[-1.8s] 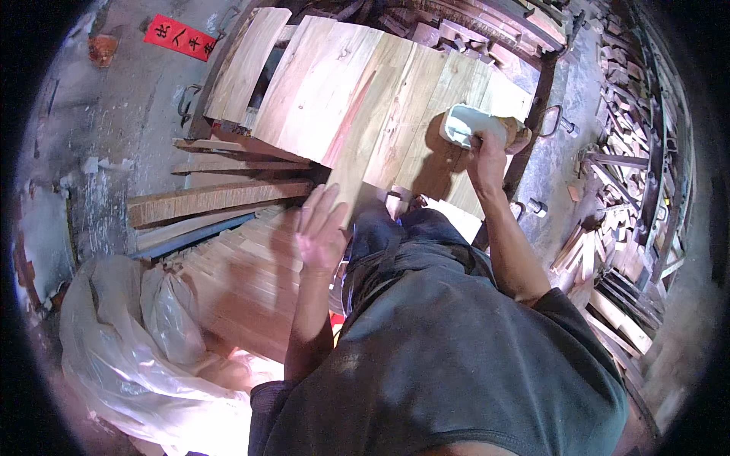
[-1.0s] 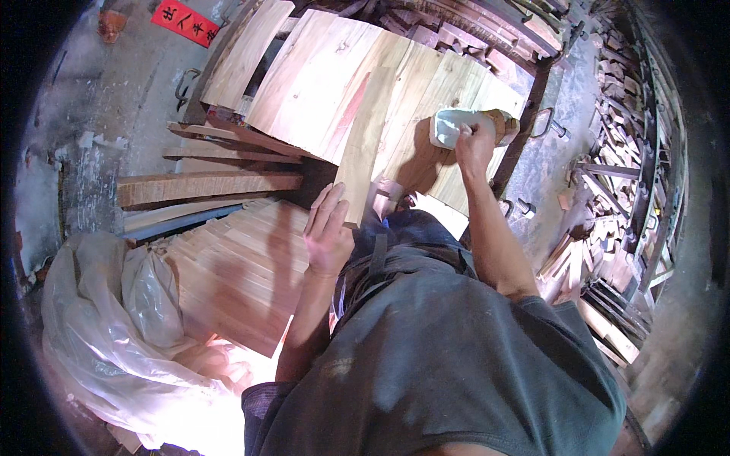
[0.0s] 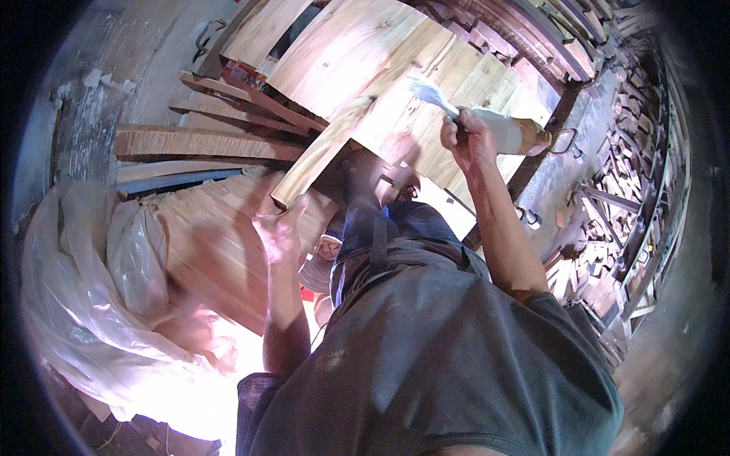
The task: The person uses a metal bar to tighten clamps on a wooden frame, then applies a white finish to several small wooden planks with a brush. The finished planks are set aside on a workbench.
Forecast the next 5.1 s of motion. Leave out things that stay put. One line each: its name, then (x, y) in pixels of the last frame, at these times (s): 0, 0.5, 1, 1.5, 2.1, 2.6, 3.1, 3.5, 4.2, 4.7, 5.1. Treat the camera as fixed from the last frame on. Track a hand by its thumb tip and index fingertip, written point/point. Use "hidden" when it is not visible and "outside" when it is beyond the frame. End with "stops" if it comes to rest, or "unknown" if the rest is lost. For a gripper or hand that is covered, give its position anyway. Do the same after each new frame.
glue brush: (437, 100) (316, 184) (388, 96) (351, 131) (496, 132) (487, 135) (459, 125) (383, 116) (387, 109) (375, 122) (415, 92)
left hand: (305, 199)/(290, 181) (308, 194)/(291, 174) (305, 193)/(290, 170) (303, 203)/(287, 184) (292, 210)/(275, 196) (295, 211)/(277, 195) (290, 217)/(274, 201) (289, 220)/(274, 197) (286, 217)/(270, 194) (289, 215)/(273, 193) (293, 212)/(276, 192)
right hand: (463, 111)/(454, 109) (343, 196)/(341, 187) (407, 102)/(405, 97) (381, 124)/(378, 124) (501, 133)/(504, 126) (499, 136)/(501, 142) (481, 139)/(476, 138) (410, 115)/(407, 112) (418, 102)/(416, 103) (397, 131)/(395, 125) (429, 91)/(428, 90)

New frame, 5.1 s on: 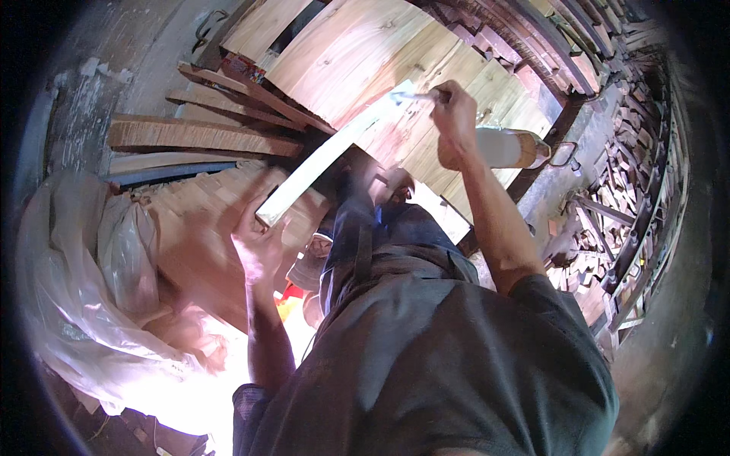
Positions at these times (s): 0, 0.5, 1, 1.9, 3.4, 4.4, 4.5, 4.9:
glue brush: (417, 97) (373, 119) (293, 233) (306, 195) (443, 89) (421, 83) stops
narrow wooden plank with dark knot: (336, 145) (336, 147) (329, 155) (336, 144) (317, 18) (311, 25) (311, 25) (309, 12)
left hand: (286, 215)/(270, 193) (291, 215)/(275, 192) (293, 214)/(273, 186) (292, 211)/(265, 184) (264, 69)/(268, 65) (277, 75)/(271, 76) (276, 75)/(267, 75) (292, 47)/(278, 35)
right hand: (432, 97)/(430, 95) (405, 123)/(400, 117) (325, 247)/(319, 238) (350, 162)/(351, 179) (470, 95)/(465, 103) (448, 82)/(443, 92) stops

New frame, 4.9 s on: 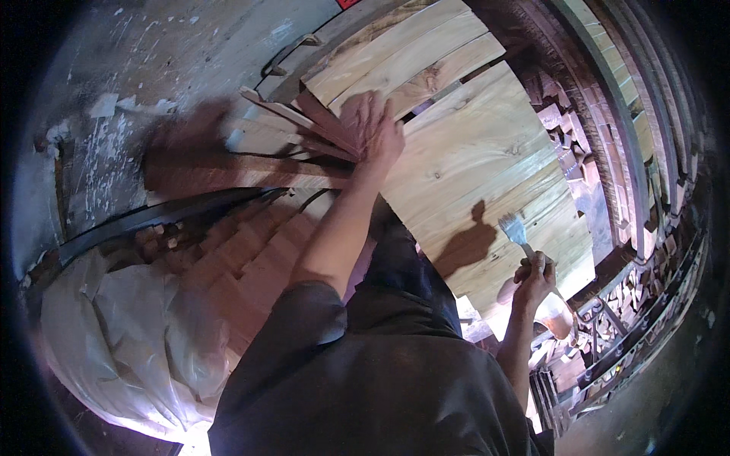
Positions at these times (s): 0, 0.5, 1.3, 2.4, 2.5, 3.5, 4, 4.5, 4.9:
glue brush: (519, 236) (524, 246) (518, 252) (533, 299) (532, 297) (528, 301) (529, 268) (452, 317) (418, 341)
wide pale wooden plank: (445, 112) (445, 112) (440, 113) (476, 235) (478, 243) (459, 233) (459, 233) (464, 239) (466, 243)
left hand: (398, 124)/(386, 100) (407, 112)/(394, 79) (375, 152)/(358, 146) (408, 280)/(407, 256) (412, 295)/(410, 271) (399, 292)/(388, 273) (405, 289)/(398, 272) (406, 290)/(395, 270) (395, 284)/(396, 270)
right hand: (542, 254)/(535, 257) (546, 264)/(538, 267) (539, 269)/(533, 272) (533, 303)/(535, 302) (530, 300)/(533, 300) (534, 313)/(529, 312) (548, 285)/(542, 282) (468, 322)/(467, 320) (441, 342)/(441, 341)

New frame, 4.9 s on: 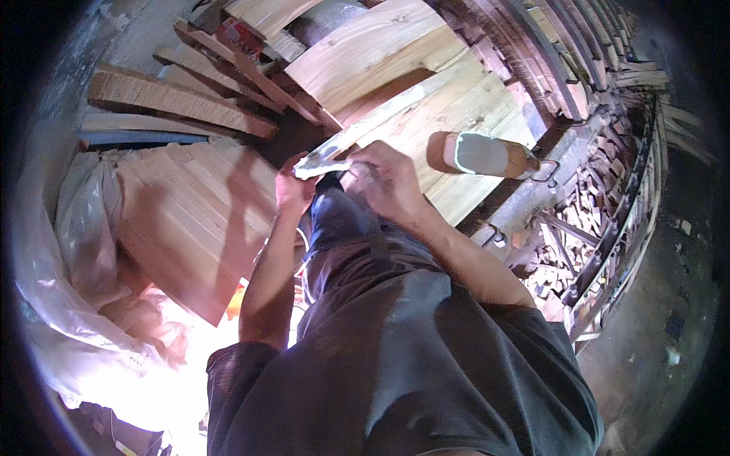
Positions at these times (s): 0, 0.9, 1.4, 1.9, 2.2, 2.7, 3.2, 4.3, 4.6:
glue brush: (328, 166) (475, 70) (425, 92) (483, 68) (446, 100) (416, 106) (331, 149) (332, 157) (416, 96)
left hand: (307, 164)/(308, 153) (317, 178)/(307, 159) (317, 175)/(306, 156) (317, 172)/(308, 155) (321, 172)/(309, 155) (324, 172)/(313, 155) stops
right hand: (359, 165)/(358, 160) (495, 77)/(495, 74) (454, 109)/(448, 103) (507, 75)/(505, 72) (468, 112)/(463, 105) (439, 113)/(435, 110) (368, 145)/(363, 142) (357, 150)/(357, 153) (444, 85)/(442, 96)

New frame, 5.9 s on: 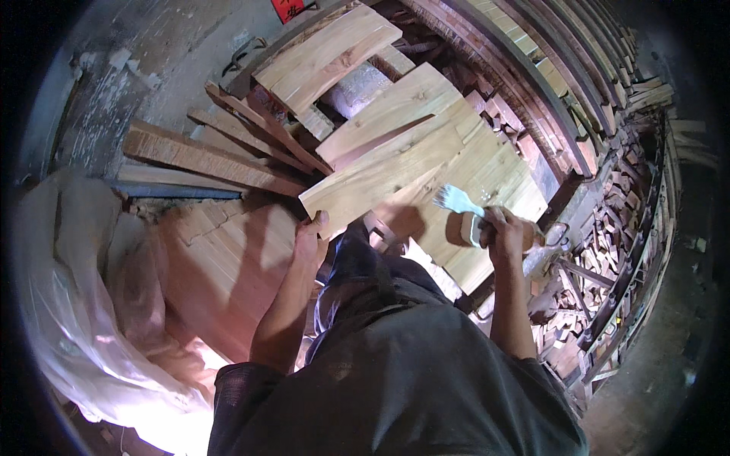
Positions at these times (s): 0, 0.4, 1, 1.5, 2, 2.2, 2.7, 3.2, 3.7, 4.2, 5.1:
glue brush: (464, 204) (465, 172) (452, 174) (458, 178) (467, 180) (470, 188) (454, 184) (407, 171) (492, 242) (484, 241) (490, 217)
wide pale wooden plank: (386, 171) (373, 82) (367, 88) (370, 87) (371, 81) (367, 80) (364, 86) stops
pale wooden plank with small knots: (379, 112) (379, 112) (379, 112) (379, 112) (379, 112) (379, 112) (379, 112) (390, 118) (387, 114) (404, 141) (410, 169)
left hand: (325, 213)/(328, 203) (329, 132)/(328, 129) (325, 135)/(320, 136) (372, 108)/(369, 97) (370, 105)/(364, 92) (366, 104)/(360, 92) (362, 116)/(359, 104) (359, 144)/(354, 117) (366, 133)/(357, 116) (383, 171)/(374, 155) (355, 222)/(348, 207)
right hand: (491, 207)/(482, 211) (495, 178)/(484, 184) (482, 180)/(472, 184) (487, 182)/(477, 189) (495, 185)/(484, 191) (499, 197)/(487, 204) (476, 196)/(468, 199) (435, 179)/(427, 183) (501, 252)/(503, 252) (497, 257)/(491, 258) (501, 239)/(494, 236)

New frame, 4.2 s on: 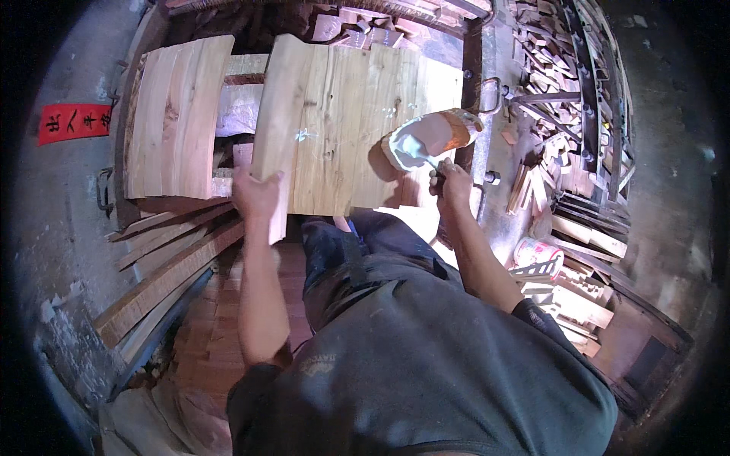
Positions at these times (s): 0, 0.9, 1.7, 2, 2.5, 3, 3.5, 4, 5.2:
glue brush: (420, 154) (406, 133) (301, 262) (320, 140) (290, 252) (337, 97) (324, 169) (339, 116) (339, 96)
pale wooden plank with small knots: (274, 131) (303, 152) (305, 162) (303, 161) (302, 168) (298, 194) (300, 209) (288, 202) (280, 204)
left hand: (276, 176)/(258, 170) (295, 235)/(279, 227) (301, 235)/(282, 230) (299, 232)/(281, 229) (302, 232)/(282, 230) (303, 269)/(283, 266) (298, 294)/(275, 290) (286, 295)/(265, 292) (275, 291)/(256, 286)
right hand: (445, 160)/(439, 165) (433, 145)/(425, 147) (333, 257)/(324, 256) (352, 129)/(346, 129) (319, 230)/(309, 229) (361, 84)/(357, 81) (359, 149)/(350, 151) (368, 136)/(363, 128) (366, 88)/(363, 83)

